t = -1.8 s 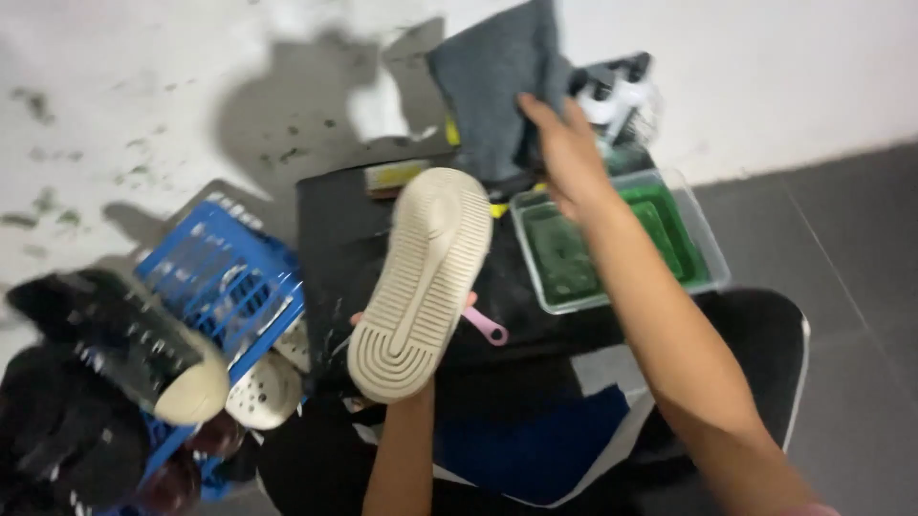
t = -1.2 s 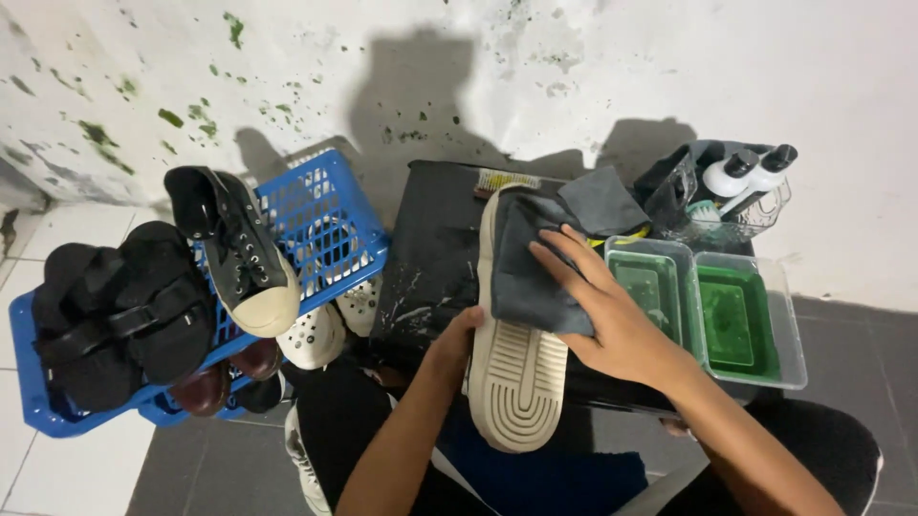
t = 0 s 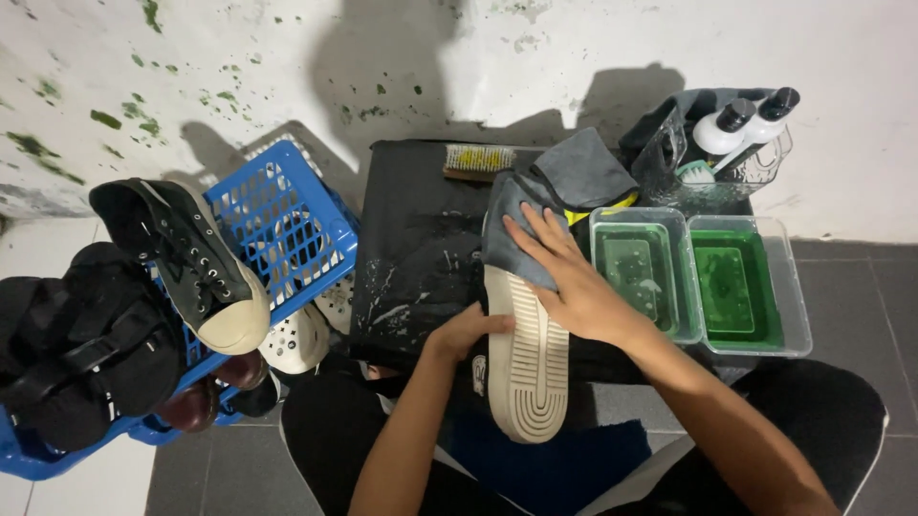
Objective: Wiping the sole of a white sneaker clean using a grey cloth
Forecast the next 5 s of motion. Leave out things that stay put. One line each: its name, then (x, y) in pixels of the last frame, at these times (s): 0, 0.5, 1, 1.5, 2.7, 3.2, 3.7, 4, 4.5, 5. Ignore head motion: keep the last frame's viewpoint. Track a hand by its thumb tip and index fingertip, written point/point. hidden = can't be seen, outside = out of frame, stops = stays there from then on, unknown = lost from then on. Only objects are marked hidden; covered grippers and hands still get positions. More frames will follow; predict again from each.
white sneaker with ribbed sole: (526, 312) (521, 313) (522, 312) (524, 322) (518, 325) (520, 324) (512, 331) (510, 327) (513, 334) (516, 332)
grey cloth with yellow underside: (522, 232) (531, 278) (520, 273) (533, 244) (533, 270) (538, 236) (530, 273) (523, 287) (520, 265) (529, 242)
left hand: (515, 330)/(519, 307) (509, 321)/(518, 302) (511, 322)/(519, 307) (510, 332)/(512, 320) (502, 346)/(512, 318) (508, 354)/(510, 319) (504, 351)/(509, 309) (506, 355)/(511, 313) (507, 358)/(511, 322) (507, 365)/(512, 325)
right hand: (536, 283)/(508, 224) (523, 346)/(502, 280) (500, 330)/(494, 259) (534, 279)/(510, 230) (541, 319)/(505, 273) (540, 275)/(515, 227) (540, 329)/(495, 281) (531, 351)/(488, 300) (523, 308)/(486, 265) (528, 270)/(503, 233)

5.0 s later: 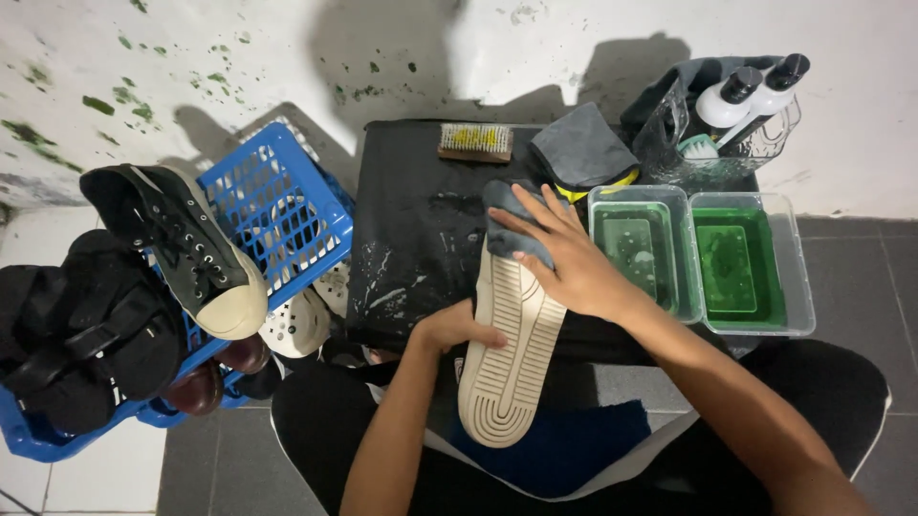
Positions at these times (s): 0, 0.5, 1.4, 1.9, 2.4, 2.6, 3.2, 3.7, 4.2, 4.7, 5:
grey cloth with yellow underside: (522, 224) (519, 252) (498, 243) (486, 207) (504, 260) (503, 278) (498, 283) (504, 290) (506, 264) (512, 324) (515, 258)
right hand: (522, 253)/(494, 215) (525, 300)/(484, 256) (490, 275)/(462, 233) (470, 210)/(455, 186) (502, 301)/(475, 259) (501, 337)/(471, 287) (484, 295)/(496, 260) (491, 284)/(483, 253) (488, 255)/(489, 227) (486, 320)/(488, 290) (488, 251)/(492, 216)

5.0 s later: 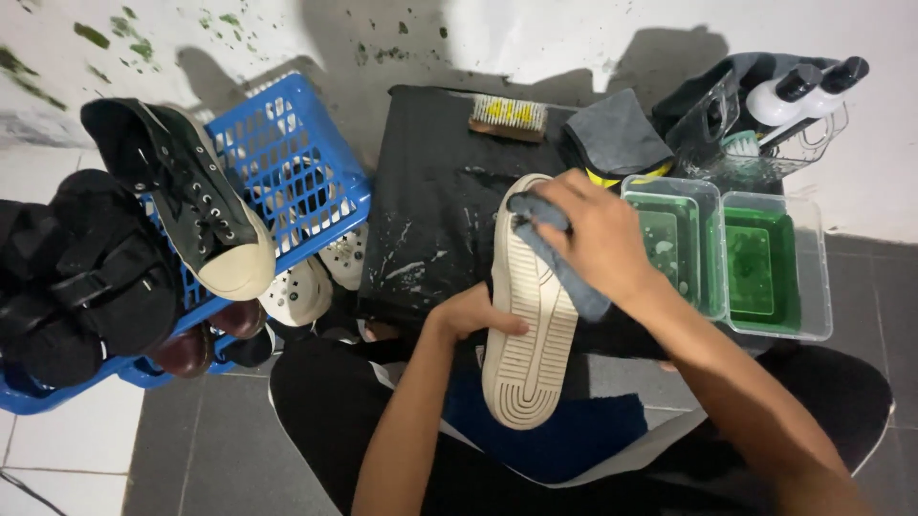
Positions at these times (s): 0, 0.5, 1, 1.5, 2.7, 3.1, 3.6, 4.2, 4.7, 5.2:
grey cloth with yellow underside: (554, 244) (532, 235) (523, 251) (536, 232) (520, 220) (520, 219) (531, 240) (520, 207) (531, 185) (542, 237)
left hand: (525, 338)/(531, 294) (527, 335)/(532, 287) (527, 330)/(530, 290) (531, 333)/(531, 296) (479, 228)/(502, 247) (478, 235)/(506, 249) (482, 246)/(510, 256) (484, 253)/(513, 258) (472, 251)/(511, 267) (486, 239)/(507, 254)
right hand: (528, 234)/(533, 198) (516, 266)/(547, 224) (532, 292)/(525, 251) (541, 265)/(532, 221) (530, 276)/(504, 209) (531, 274)/(503, 217) (540, 296)/(512, 236) (532, 256)/(517, 176) (525, 200)/(517, 179) (552, 280)/(536, 240)

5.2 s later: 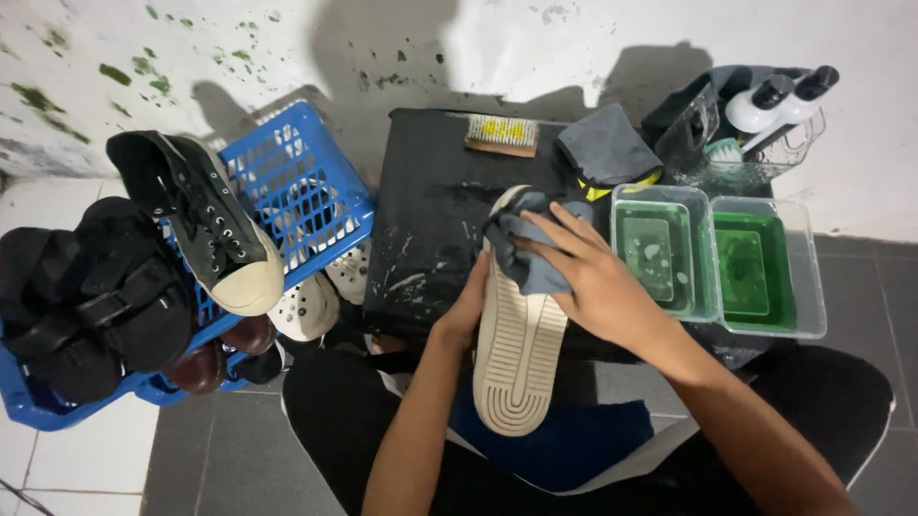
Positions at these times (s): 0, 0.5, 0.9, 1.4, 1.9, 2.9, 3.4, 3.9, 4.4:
white sneaker with ribbed sole: (522, 311) (517, 301) (502, 291) (467, 292) (466, 303) (483, 331) (484, 327) (489, 323) (497, 318)
grey cloth with yellow underside: (535, 244) (527, 231) (530, 226) (453, 225) (466, 234) (498, 266) (497, 263) (504, 260) (518, 259)
pink-handled brush: hidden hidden hidden hidden (526, 316) (452, 151) (530, 126) (576, 158) (559, 168)
left hand: (485, 249)/(508, 262) (501, 262)/(496, 274) (491, 265)/(486, 262) (444, 257)/(468, 264) (413, 268)/(447, 271) (446, 301)/(474, 305) (444, 303)/(471, 306) (449, 301)/(475, 299) (467, 282)/(490, 279)
right hand: (547, 285)/(529, 247) (550, 269)/(529, 225) (548, 259)/(512, 218) (545, 271)/(490, 192) (527, 296)/(537, 271) (463, 148)/(469, 143) (538, 139)/(550, 144) (582, 146)/(588, 138) (520, 320)/(501, 244)

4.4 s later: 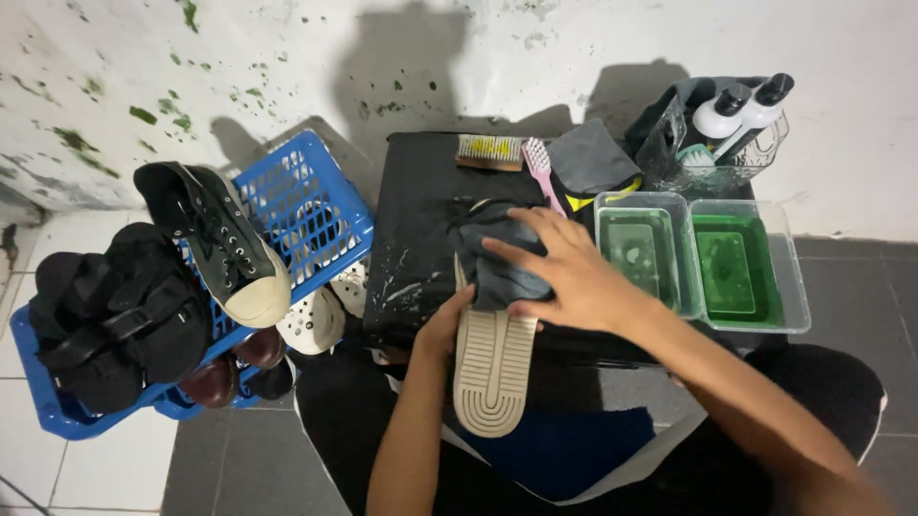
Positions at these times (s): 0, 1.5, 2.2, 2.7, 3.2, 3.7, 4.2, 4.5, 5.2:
white sneaker with ribbed sole: (496, 322) (509, 311) (507, 318) (505, 312) (508, 316) (507, 315) (511, 317) stops
grey cloth with yellow underside: (502, 255) (502, 234) (495, 238) (509, 293) (506, 212) (523, 237) (502, 232) (501, 225) (489, 227)
left hand: (467, 288)/(490, 286) (464, 253)/(492, 261) (473, 268)/(496, 277) (461, 272)/(504, 284) (463, 283)/(498, 290) (470, 286)/(502, 290) (486, 289)/(504, 290) (497, 300)/(505, 287) (506, 304)/(506, 290)
right hand: (506, 311)/(486, 242) (503, 262)/(499, 218) (509, 273)/(490, 230) (525, 347)/(499, 291) (532, 244)/(505, 197) (546, 258)/(525, 219) (507, 261)/(494, 227) (514, 246)/(502, 218) (494, 260)/(485, 225)

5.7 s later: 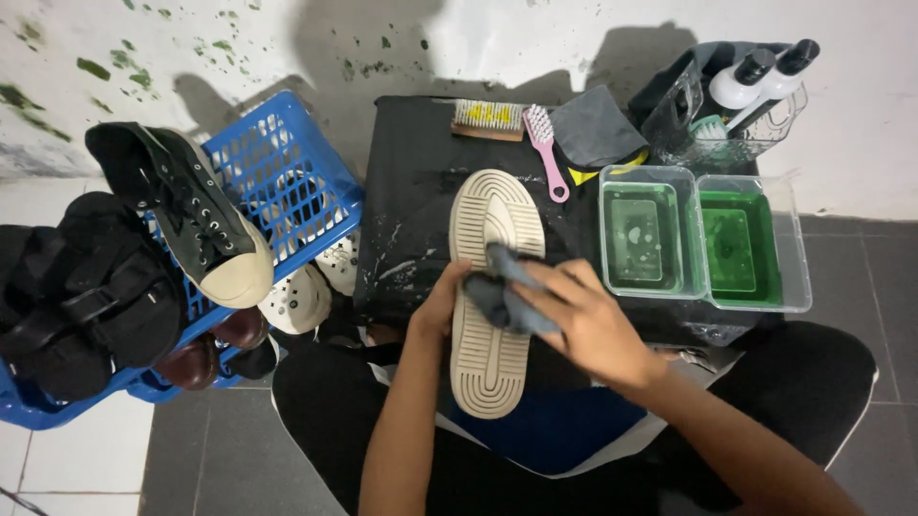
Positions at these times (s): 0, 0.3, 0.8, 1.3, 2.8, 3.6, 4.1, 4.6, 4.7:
white sneaker with ribbed sole: (493, 292) (493, 293) (494, 289) (490, 293) (498, 300) stops
grey cloth with yellow underside: (511, 292) (522, 261) (512, 317) (517, 257) (508, 252) (518, 244) (506, 240) (504, 240) (490, 263)
left hand: (466, 260)/(488, 259) (465, 263)/(486, 258) (463, 261)/(484, 256) (458, 262)/(480, 255) (465, 270)/(485, 272) (473, 264)/(494, 268) (477, 267)/(494, 276) (456, 239)/(490, 256) (456, 242)/(485, 263)
right hand: (524, 317)/(516, 278) (531, 288)/(521, 250) (519, 342)/(517, 306) (520, 289)/(513, 254) (525, 283)/(521, 248) (539, 260)/(523, 221) (527, 261)/(505, 212) (519, 257)/(502, 207) (511, 282)/(491, 235)

